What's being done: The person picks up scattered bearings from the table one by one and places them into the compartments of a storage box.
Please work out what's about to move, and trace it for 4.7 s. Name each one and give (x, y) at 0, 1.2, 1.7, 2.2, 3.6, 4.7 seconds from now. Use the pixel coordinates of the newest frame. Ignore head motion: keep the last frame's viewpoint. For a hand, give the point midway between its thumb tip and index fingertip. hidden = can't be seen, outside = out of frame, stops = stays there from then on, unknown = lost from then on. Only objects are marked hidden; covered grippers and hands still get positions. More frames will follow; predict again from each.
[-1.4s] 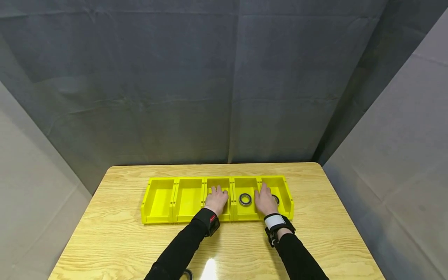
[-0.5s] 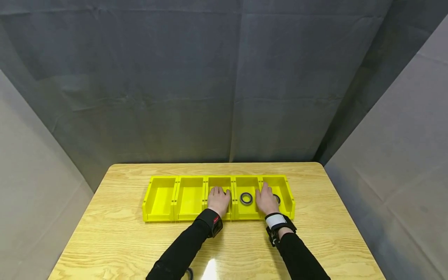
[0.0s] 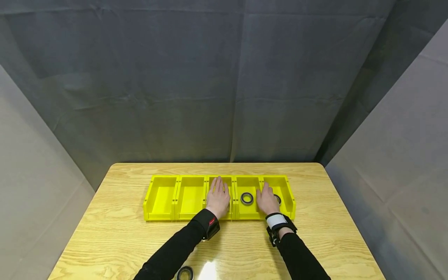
left hand: (229, 192) (211, 196) (198, 204) (189, 219) (194, 242) (192, 242)

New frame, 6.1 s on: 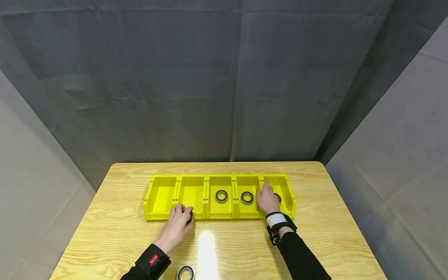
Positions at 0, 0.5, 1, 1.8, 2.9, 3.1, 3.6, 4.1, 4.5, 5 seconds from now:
metal ring bearing with black seal: (187, 216) (189, 205) (192, 200) (195, 200) stops
left hand: (195, 214) (196, 202) (200, 199) (201, 199) (202, 199) (202, 200) (204, 208) (203, 216) (203, 222) (203, 230)

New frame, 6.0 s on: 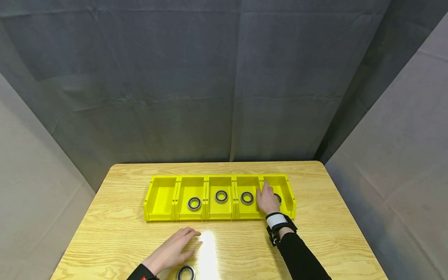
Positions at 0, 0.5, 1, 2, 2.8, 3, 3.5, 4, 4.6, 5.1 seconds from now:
left hand: (200, 241) (199, 245) (200, 249) (202, 253) stops

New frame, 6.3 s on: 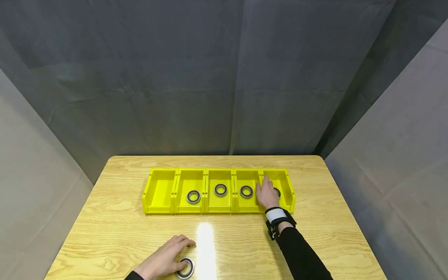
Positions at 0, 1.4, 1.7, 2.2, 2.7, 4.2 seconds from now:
metal ring bearing with black seal: (185, 268) (185, 268) (186, 266) (187, 266) (186, 262) (162, 196)
left hand: (196, 251) (195, 260) (196, 257) (196, 268) (193, 263) (167, 194)

